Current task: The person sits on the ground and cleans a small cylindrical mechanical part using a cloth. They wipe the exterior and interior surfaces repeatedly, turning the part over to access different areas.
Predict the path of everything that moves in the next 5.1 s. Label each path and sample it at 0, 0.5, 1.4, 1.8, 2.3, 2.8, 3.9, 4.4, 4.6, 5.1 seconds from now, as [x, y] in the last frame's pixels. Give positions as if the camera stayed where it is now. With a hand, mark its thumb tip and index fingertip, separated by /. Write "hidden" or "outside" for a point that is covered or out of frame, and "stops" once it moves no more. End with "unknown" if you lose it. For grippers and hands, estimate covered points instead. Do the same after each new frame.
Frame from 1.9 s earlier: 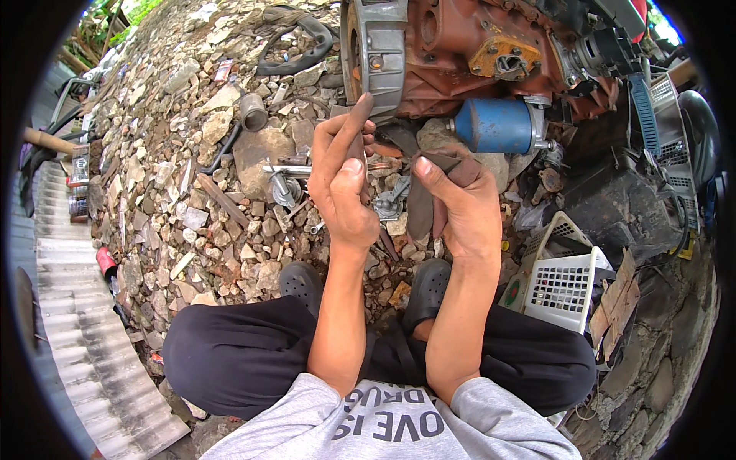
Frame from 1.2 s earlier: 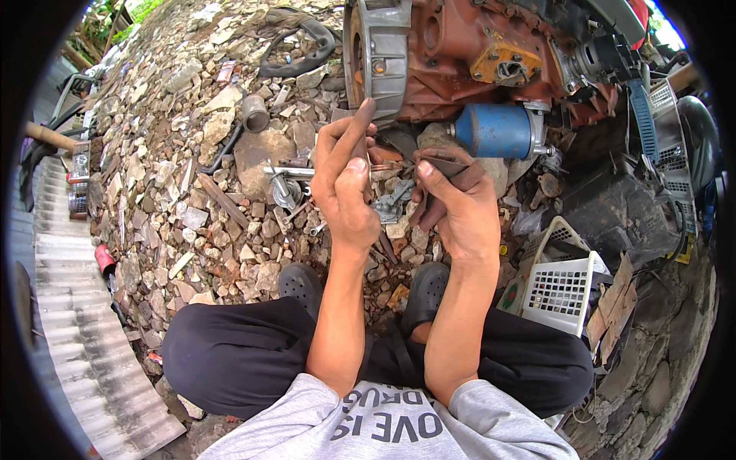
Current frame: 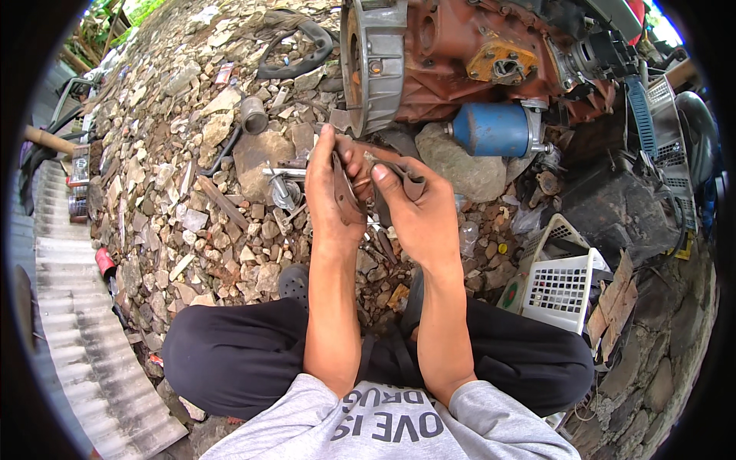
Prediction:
small round metal part with flat flange: [347, 186] [344, 192] [346, 195] [338, 191] [334, 197] [344, 196] [339, 205] [341, 200] stops
folded brown abrasive cloth: [397, 182] [390, 185] [386, 183] [382, 183] [384, 188] [389, 185] [415, 187] [393, 187] stops
left hand: [327, 125]/[345, 153] [326, 130]/[331, 167] [320, 133]/[327, 171] [315, 136]/[324, 172] [320, 133]/[323, 174] [330, 134]/[327, 176] [321, 131]/[323, 179] stops
right hand: [380, 170]/[377, 171] [369, 172]/[373, 177] [370, 164]/[367, 170] [366, 168]/[362, 169] [363, 180]/[365, 175] [367, 181]/[375, 179] [420, 148]/[404, 155] [372, 178]/[368, 178] stops

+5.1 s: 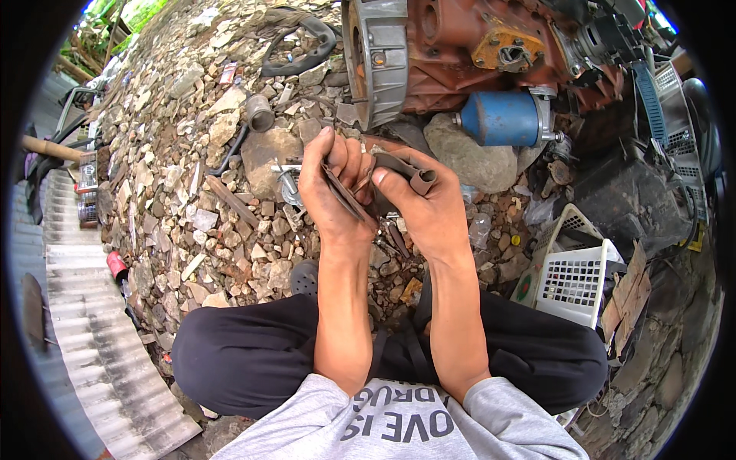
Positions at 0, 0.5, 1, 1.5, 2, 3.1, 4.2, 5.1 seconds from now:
small round metal part with flat flange: [346, 191] [346, 191] [361, 186] [358, 190] [360, 194] [380, 189] [369, 190] [369, 186]
folded brown abrasive cloth: [401, 178] [401, 176] [409, 173] [403, 186] [415, 179] [473, 173] [440, 186] [420, 172]
left hand: [322, 130]/[328, 174] [323, 128]/[329, 173] [341, 126]/[344, 169] [334, 124]/[340, 168] [341, 126]/[344, 169] [369, 114]/[369, 166] [349, 120]/[353, 168] [353, 125]/[352, 168]
right hand: [381, 168]/[371, 168] [381, 169]/[373, 166] [392, 168]/[383, 163] [408, 155]/[393, 158] [400, 173]/[391, 160] [471, 141]/[461, 138] [441, 165]/[436, 160] [394, 171]/[391, 156]

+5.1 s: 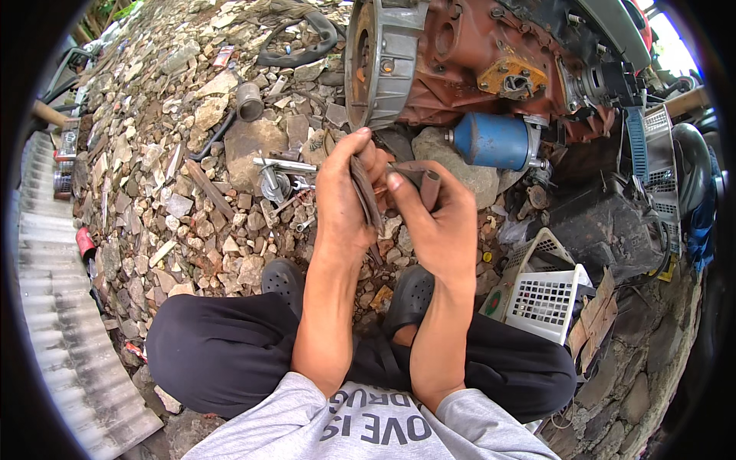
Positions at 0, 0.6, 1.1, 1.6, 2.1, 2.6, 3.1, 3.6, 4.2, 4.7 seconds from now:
small round metal part with flat flange: [366, 193] [364, 192] [357, 191] [375, 196] [357, 202] [354, 204] [363, 200] [381, 208] [317, 220] [349, 194]
folded brown abrasive cloth: [417, 185] [417, 182] [409, 180] [426, 172] [442, 200] [426, 200] [421, 175] [406, 193] [381, 211] [370, 219]
left hand: [358, 129]/[351, 173] [358, 130]/[351, 170] [359, 130]/[351, 171] [372, 132]/[366, 170] [352, 127]/[347, 175] [344, 124]/[340, 174] [368, 125]/[386, 172] [409, 161]/[409, 163] [322, 196]/[326, 198] [338, 140]/[354, 170]
right hand: [393, 181]/[390, 166] [393, 177]/[393, 155] [385, 168]/[390, 151] [410, 151]/[409, 151] [460, 165]/[432, 165] [422, 189]/[418, 165] [435, 163]/[443, 156] [423, 170]/[420, 152] [372, 245]/[374, 251] [367, 219]/[374, 222]

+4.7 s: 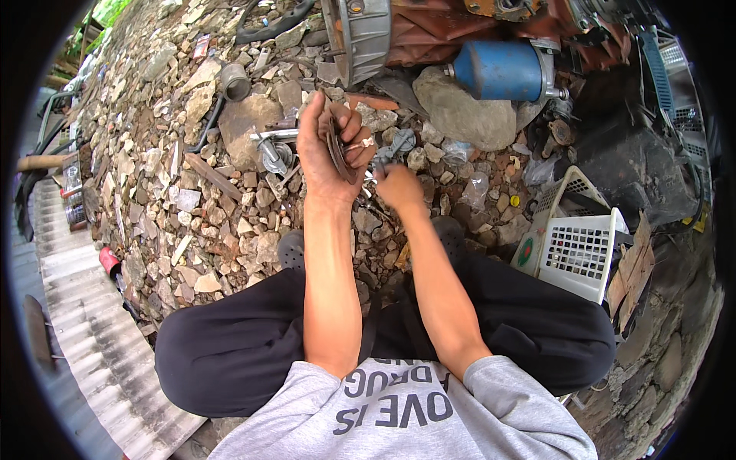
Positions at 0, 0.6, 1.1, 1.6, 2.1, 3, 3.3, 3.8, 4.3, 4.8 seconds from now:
small round metal part with flat flange: [339, 152] [320, 161] [316, 156] [330, 158] [322, 160] [304, 161] [301, 161] [319, 163] [320, 162] [310, 159]
folded brown abrasive cloth: [382, 175] [383, 144] [364, 152] [367, 146] [360, 144] [361, 141] [372, 129] [358, 135] [356, 121] [345, 125]
left hand: [315, 96]/[339, 124] [287, 74]/[308, 130] [298, 87]/[299, 138] [312, 89]/[311, 135] [307, 91]/[307, 136] [281, 89]/[288, 141] [270, 90]/[282, 140] [285, 93]/[300, 140] [282, 99]/[296, 145] [273, 100]/[288, 144]
right hand: [378, 175]/[387, 177] [379, 138]/[372, 116] [354, 138]/[351, 146] [355, 133]/[352, 136] [348, 127]/[353, 131] [356, 146]/[353, 134] [369, 127]/[368, 111] [353, 123]/[352, 137] [354, 120]/[353, 134] [348, 126]/[337, 127]

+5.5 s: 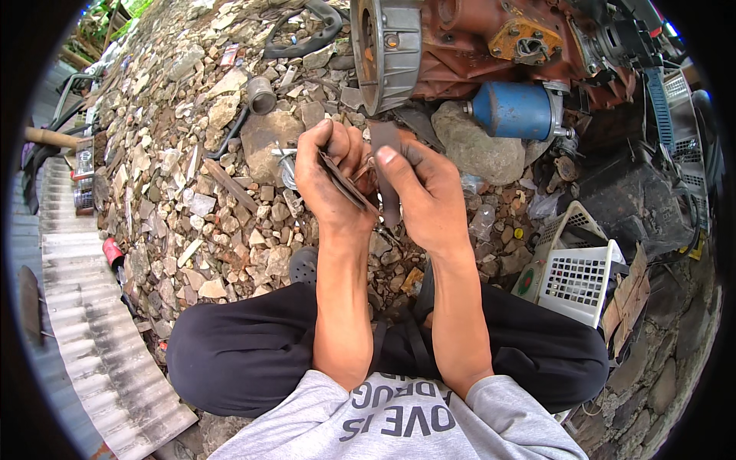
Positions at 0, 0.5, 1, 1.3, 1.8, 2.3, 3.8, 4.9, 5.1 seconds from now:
small round metal part with flat flange: [346, 182] [347, 179] [350, 179] [347, 174] [354, 175] [366, 174] [572, 137] [547, 143] [524, 175]
folded brown abrasive cloth: [385, 163] [387, 156] [389, 160] [387, 159] [391, 156] [399, 144] [597, 182] [599, 161] [585, 186]
left hand: [321, 119]/[328, 163] [327, 119]/[331, 161] [329, 120]/[333, 162] [331, 116]/[334, 157] [344, 119]/[345, 157] [351, 119]/[351, 157] [579, 56]/[570, 113] [568, 67]/[547, 115] [553, 108]/[528, 152]
right hand: [384, 156]/[373, 159] [388, 152]/[374, 158] [389, 158]/[377, 154] [384, 162]/[375, 160] [389, 156]/[382, 158] [390, 144]/[384, 155] [611, 172]/[596, 147] [601, 169]/[602, 154] [589, 188]/[584, 182]

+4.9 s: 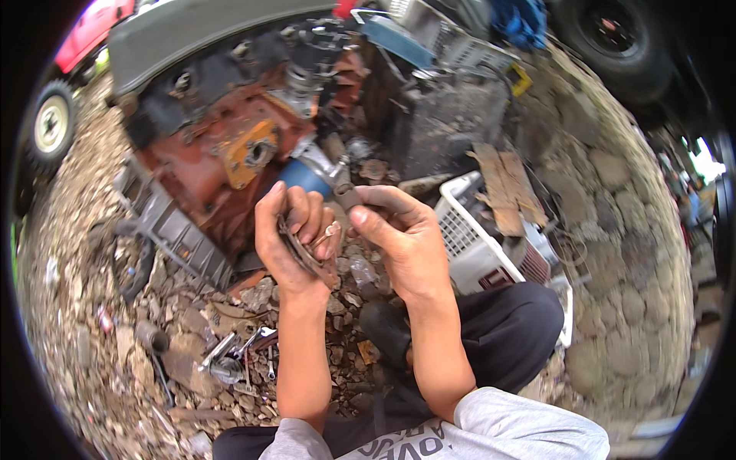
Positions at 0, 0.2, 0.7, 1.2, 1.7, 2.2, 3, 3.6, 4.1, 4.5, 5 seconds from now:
small round metal part with flat flange: [305, 251] [317, 277] [250, 309] [199, 295] [193, 253] [153, 267] [138, 303] [145, 312] [147, 304] [144, 310] [141, 312]
folded brown abrasive cloth: [351, 207] [357, 236] [285, 293] [202, 249] [217, 231] [182, 250] [157, 275] [145, 275] [141, 267] [135, 278] [133, 283]
left hand: [270, 181]/[289, 233] [291, 213]/[306, 259] [207, 257]/[235, 290] [142, 261]/[179, 282] [144, 216]/[175, 248] [105, 227]/[135, 262] [93, 272]/[118, 297] [106, 282]/[125, 304] [113, 277]/[130, 298] [109, 283]/[125, 302] [108, 286]/[124, 306]
right hand: [354, 214]/[350, 195] [357, 239]/[357, 228] [276, 257]/[279, 272] [184, 239]/[187, 240] [202, 223]/[203, 223] [162, 235]/[155, 234] [140, 271]/[151, 266] [150, 285]/[163, 283] [146, 275]/[158, 272] [137, 283]/[149, 280] [133, 285]/[150, 281]

